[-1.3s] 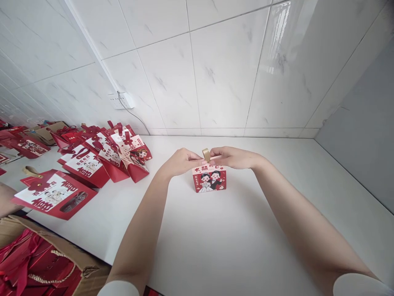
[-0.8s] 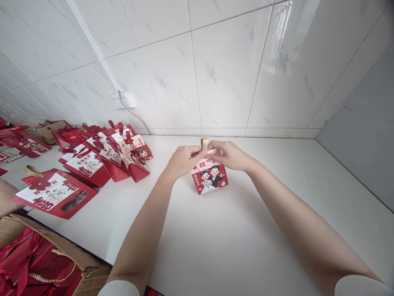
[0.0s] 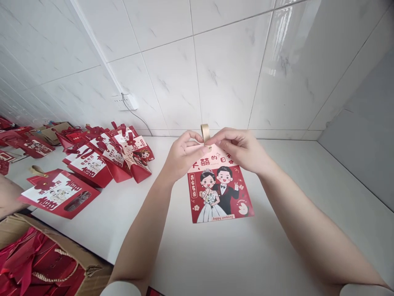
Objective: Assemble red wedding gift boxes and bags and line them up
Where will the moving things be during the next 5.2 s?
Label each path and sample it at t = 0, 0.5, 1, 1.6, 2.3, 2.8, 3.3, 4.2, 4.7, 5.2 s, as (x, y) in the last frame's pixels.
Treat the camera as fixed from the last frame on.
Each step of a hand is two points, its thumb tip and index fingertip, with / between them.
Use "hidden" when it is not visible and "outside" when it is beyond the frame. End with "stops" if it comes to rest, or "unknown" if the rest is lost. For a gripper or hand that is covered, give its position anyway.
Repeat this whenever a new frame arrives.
red wedding gift box with cartoon couple and gold loop: (219, 186) (213, 181) (209, 181) (212, 181) (218, 186) (215, 199) (216, 201) (215, 201) (218, 199) (223, 188)
left hand: (210, 147)/(203, 145) (213, 151)/(206, 145) (209, 149)/(208, 148) (214, 153)/(202, 144) (211, 149)/(205, 155) (213, 151)/(202, 162) (215, 155)/(203, 166) (216, 155)/(205, 166) (210, 150)/(199, 162) (211, 153)/(204, 163)
right hand: (216, 140)/(207, 144) (216, 141)/(210, 139) (215, 141)/(209, 140) (216, 144)/(208, 144) (216, 148)/(217, 137) (214, 165)/(214, 162) (218, 165)/(216, 165) (220, 167)/(222, 166) (218, 158)/(212, 155) (217, 148)/(218, 145)

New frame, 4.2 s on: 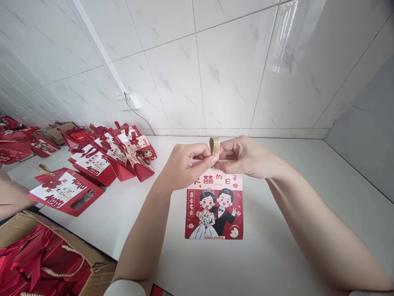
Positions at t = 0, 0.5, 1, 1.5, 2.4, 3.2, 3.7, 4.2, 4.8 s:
red wedding gift box with cartoon couple and gold loop: (214, 204) (218, 203) (223, 192) (221, 204) (220, 200) (222, 188) (219, 185) (215, 183) (206, 173)
left hand: (216, 159)/(205, 169) (210, 154)/(199, 165) (211, 157)/(204, 166) (213, 164)/(209, 171) (206, 162)/(203, 170) (209, 145)/(194, 167) (205, 142)/(194, 162) (205, 143)/(197, 161) (197, 143)/(194, 151)
right hand: (220, 171)/(222, 169) (218, 162)/(212, 159) (217, 153)/(218, 149) (217, 164)/(220, 164) (216, 157)/(218, 161) (210, 157)/(216, 153) (208, 153)/(211, 150) (207, 152)/(208, 150) (213, 144)/(218, 154)

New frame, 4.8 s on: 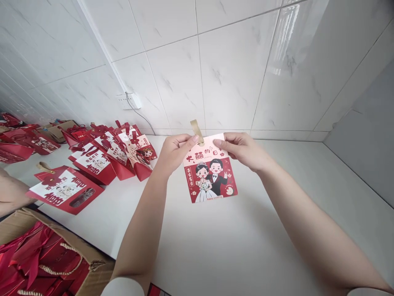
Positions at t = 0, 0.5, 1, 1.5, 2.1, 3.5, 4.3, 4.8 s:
red wedding gift box with cartoon couple and gold loop: (209, 170) (207, 159) (210, 159) (209, 159) (207, 159) (212, 179) (213, 163) (204, 163)
left hand: (200, 140)/(197, 148) (197, 155)/(194, 162) (205, 169)/(207, 165) (200, 175)/(200, 168) (199, 165)/(195, 162) (203, 185)/(213, 173) (219, 184)/(213, 157) (197, 157)/(200, 156)
right hand: (216, 140)/(221, 151) (219, 150)/(221, 152) (224, 149)/(218, 152) (222, 165)/(220, 163) (227, 154)/(226, 164) (229, 151)/(227, 152) (220, 165)/(217, 148) (219, 155)/(215, 159)

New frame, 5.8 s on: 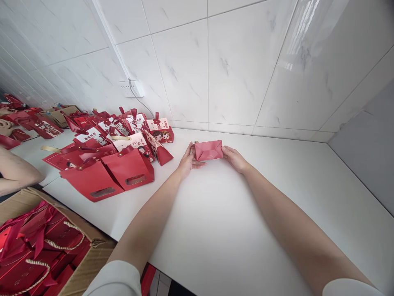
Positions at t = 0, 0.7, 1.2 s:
right hand: (223, 147)/(216, 150) (204, 166)/(209, 144) (206, 164)/(209, 146)

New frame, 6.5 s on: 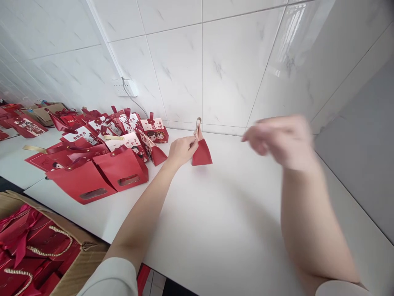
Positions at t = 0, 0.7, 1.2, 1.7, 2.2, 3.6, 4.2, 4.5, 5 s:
red wedding gift box with cartoon couple and gold loop: (201, 149) (200, 150) (200, 150) (200, 151) (205, 156) (202, 156) (202, 149) (206, 156) (200, 154)
left hand: (197, 142)/(195, 150) (197, 164)/(193, 166) (197, 165)/(195, 168) (196, 165)/(194, 170) (198, 169)/(195, 175) (201, 160)/(198, 164) (187, 152)/(183, 145) (191, 153)/(193, 146) (209, 166)/(187, 140)

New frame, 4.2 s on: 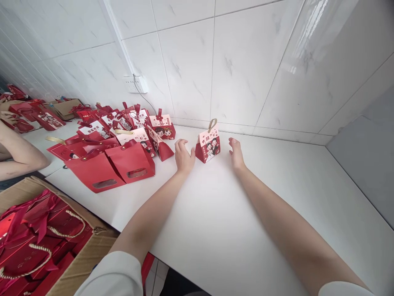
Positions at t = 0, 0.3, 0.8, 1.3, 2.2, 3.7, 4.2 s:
red wedding gift box with cartoon couple and gold loop: (208, 146) (212, 153) (206, 151) (209, 146) (204, 151) (208, 141) (199, 151)
left hand: (193, 148)/(190, 142) (198, 149)/(200, 142) (215, 163)/(193, 136) (211, 159)/(204, 137) (201, 149)/(205, 139) (207, 158)/(200, 137) (181, 142)/(184, 139)
right hand: (235, 141)/(230, 139) (233, 140)/(226, 145) (215, 151)/(217, 154) (226, 133)/(217, 143) (208, 154)/(210, 141) (217, 149)/(223, 161) (216, 153)/(215, 157)

